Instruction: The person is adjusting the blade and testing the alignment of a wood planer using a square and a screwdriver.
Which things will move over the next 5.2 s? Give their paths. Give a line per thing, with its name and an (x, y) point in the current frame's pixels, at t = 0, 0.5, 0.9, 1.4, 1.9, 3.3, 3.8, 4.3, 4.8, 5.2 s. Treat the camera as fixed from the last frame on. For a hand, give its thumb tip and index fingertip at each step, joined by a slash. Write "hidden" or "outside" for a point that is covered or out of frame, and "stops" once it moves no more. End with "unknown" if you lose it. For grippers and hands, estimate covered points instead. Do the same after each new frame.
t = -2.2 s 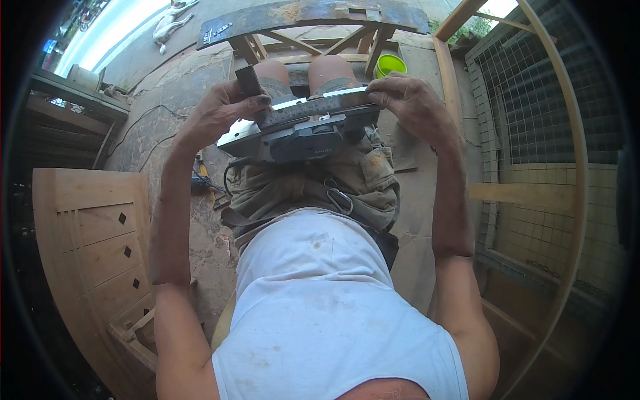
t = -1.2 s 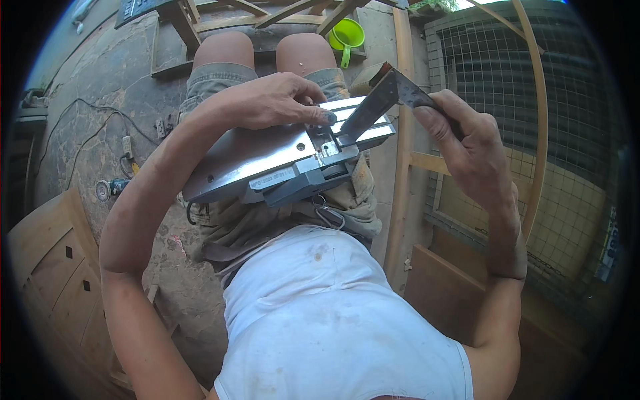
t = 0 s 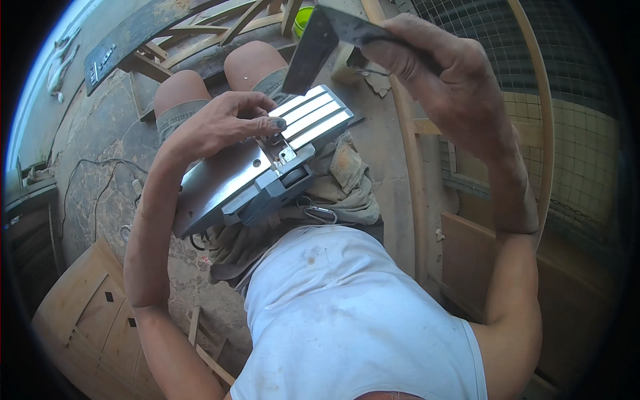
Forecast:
grey electric hand planer: (265, 165) (280, 137) (237, 143) (263, 149) (250, 159) stops
metal try square: (330, 28) (402, 74) (390, 93) (363, 64) (216, 117) (221, 113) (223, 114) (220, 116) (223, 113) (228, 109)
left hand: (280, 128)/(277, 116) (288, 192)/(263, 94) (240, 159)/(247, 80) (274, 178)/(244, 85) (182, 124)/(179, 106) (187, 127)/(182, 107) (186, 129)/(182, 109) (185, 128)/(179, 109) (187, 131)/(182, 110) (183, 132)/(178, 118)
right hand: (372, 57)/(364, 38) (412, 94)/(400, 88) (396, 114)/(384, 106) (382, 90)/(376, 69) (288, 82)/(273, 69) (316, 68)/(310, 59) (314, 67)/(307, 61) (316, 65)/(307, 58) (333, 40)/(322, 34) (343, 41)/(330, 37)

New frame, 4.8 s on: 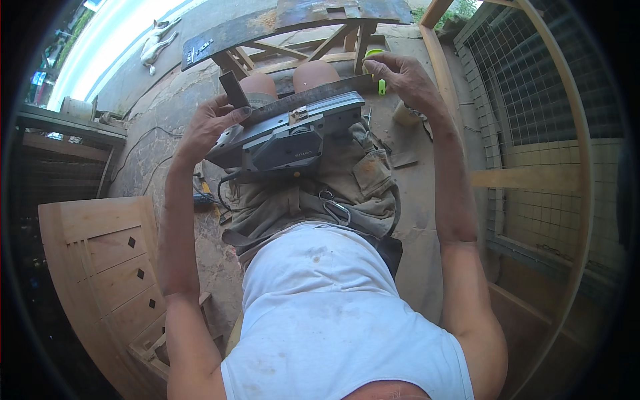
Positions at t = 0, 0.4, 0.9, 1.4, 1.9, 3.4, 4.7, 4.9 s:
grey electric hand planer: (287, 138) (287, 138) (287, 138) (287, 138) (271, 125) (170, 170) (252, 134) (256, 137)
metal try square: (278, 106) (283, 104) (279, 102) (337, 60) (417, 120) (293, 84) (367, 60) (354, 69)
left hand: (248, 110)/(250, 98) (245, 111)/(245, 103) (242, 111)/(243, 104) (329, 53)/(329, 43) (295, 124)/(293, 85) (130, 157)/(139, 125) (272, 123)/(273, 103) (275, 126)/(274, 103)
right hand: (368, 63)/(365, 61) (378, 65)/(374, 65) (382, 92)/(376, 94) (353, 73)/(359, 47) (421, 125)/(407, 129) (298, 80)/(294, 94) (367, 62)/(357, 77) (360, 67)/(349, 80)

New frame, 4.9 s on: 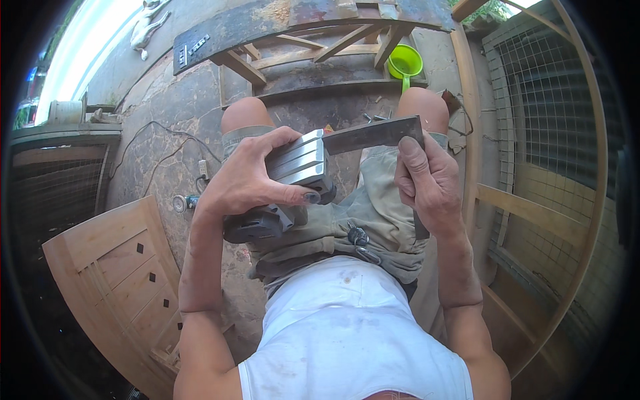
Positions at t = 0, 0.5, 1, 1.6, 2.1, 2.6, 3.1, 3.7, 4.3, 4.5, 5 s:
grey electric hand planer: (280, 190) (262, 182) (250, 178) (253, 173) (254, 176) (253, 195) (259, 193) (257, 194) (262, 193) (297, 201) (325, 205)
metal try square: (409, 130) (394, 96) (403, 81) (376, 96) (407, 89) (360, 125) (406, 109) (394, 95) (428, 116) (489, 110) (380, 119)
left hand: (310, 199)/(299, 145) (278, 181)/(283, 111) (280, 152)/(291, 133) (289, 150)/(297, 123) (291, 151)/(297, 122) (285, 194)/(290, 150) (282, 194)/(286, 144) (278, 193)/(287, 132) (288, 195)/(290, 138) (357, 207)/(346, 144) (358, 122)/(355, 104)
right hand: (419, 135)/(400, 141) (391, 105)/(390, 146) (389, 92)/(374, 115) (377, 100)/(373, 122) (407, 94)/(402, 119) (373, 125)/(368, 135) (401, 126)/(384, 137) (375, 115)/(364, 130) (418, 138)/(396, 141) (495, 120)/(466, 116) (399, 148)/(394, 119)

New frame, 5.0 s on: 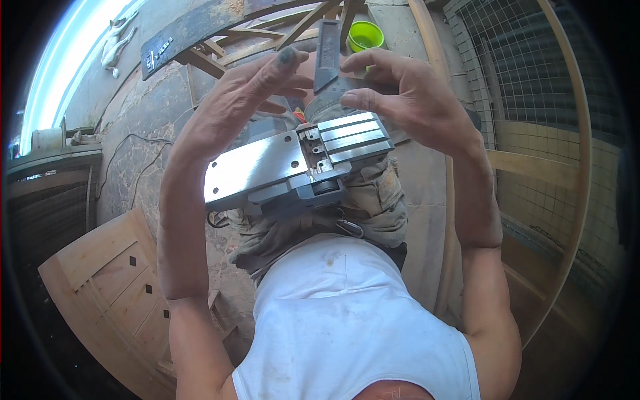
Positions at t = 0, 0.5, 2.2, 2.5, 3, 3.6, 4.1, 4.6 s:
metal try square: (326, 72) (269, 124) (270, 118) (266, 121) (268, 136) (266, 138) (268, 150) (268, 145)
left hand: (296, 69)/(304, 67) (240, 124)/(239, 113) (237, 122)/(237, 108) (229, 125)/(232, 110) (230, 143)/(232, 125) (228, 143)/(231, 128) (225, 154)/(226, 140) (225, 149)/(227, 134)
right hand: (348, 94)/(343, 73) (357, 103)/(352, 95) (357, 91)/(344, 81) (371, 90)/(363, 82) (373, 105)/(363, 94) (374, 107)/(365, 95) (380, 117)/(369, 103) (380, 113)/(369, 102)

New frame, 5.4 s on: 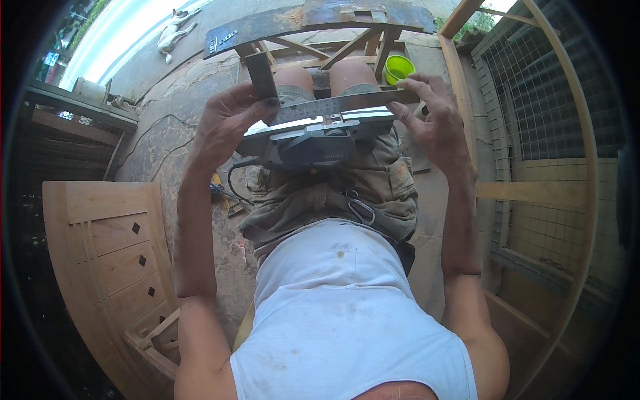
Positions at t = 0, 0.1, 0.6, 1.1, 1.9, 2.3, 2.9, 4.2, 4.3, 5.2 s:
grey electric hand planer: (315, 138) (315, 138) (341, 130) (334, 130) (282, 146) (264, 145) (314, 149) (331, 94) (330, 94) (318, 93)
metal try square: (308, 108) (327, 94) (426, 181) (404, 200) hidden hidden hidden hidden hidden hidden
left hand: (272, 101)/(277, 89) (305, 83)/(314, 70) (332, 152)/(316, 107) (331, 149)/(319, 109) (292, 106)/(290, 126) (252, 105)/(259, 120) (317, 123)/(317, 122) (312, 67)/(304, 66) (310, 67)/(303, 65) (297, 78)/(299, 87)
right hand: (398, 100)/(403, 78) (388, 86)/(400, 53) (417, 174)/(419, 183) (395, 209)/(410, 208) (340, 72)/(323, 83) (287, 59)/(279, 77) (377, 92)/(358, 91) (388, 71)/(377, 67) (384, 70)/(376, 67) (352, 81)/(347, 77)

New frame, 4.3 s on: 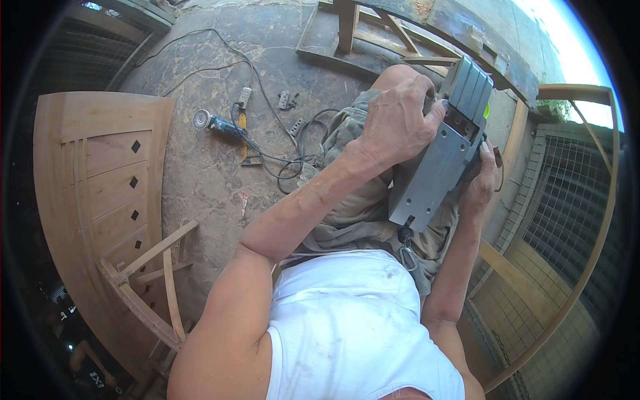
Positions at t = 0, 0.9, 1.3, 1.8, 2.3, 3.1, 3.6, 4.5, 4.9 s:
grey electric hand planer: (442, 150) (427, 133) (426, 127) (421, 148) (418, 146) (418, 146) (418, 146) (398, 152) (392, 153)
slotted metal planer blade: outside outside outside outside outside (453, 139) (476, 158) (457, 133) (457, 127)
left hand: (439, 106)/(429, 93) (411, 97)/(402, 100) (414, 97)/(402, 99) (408, 108)/(396, 107) outside (431, 137)/(452, 130) (400, 98)/(396, 85) (396, 110)/(399, 105) (411, 110)/(411, 98)
right hand: (490, 148)/(480, 130) (458, 136)/(450, 120) (461, 122)/(449, 111) (461, 144)/(453, 142) (455, 206)/(455, 201) (484, 145)/(450, 140) (486, 176)/(487, 160) (466, 153)/(465, 142) (468, 148)/(465, 137)

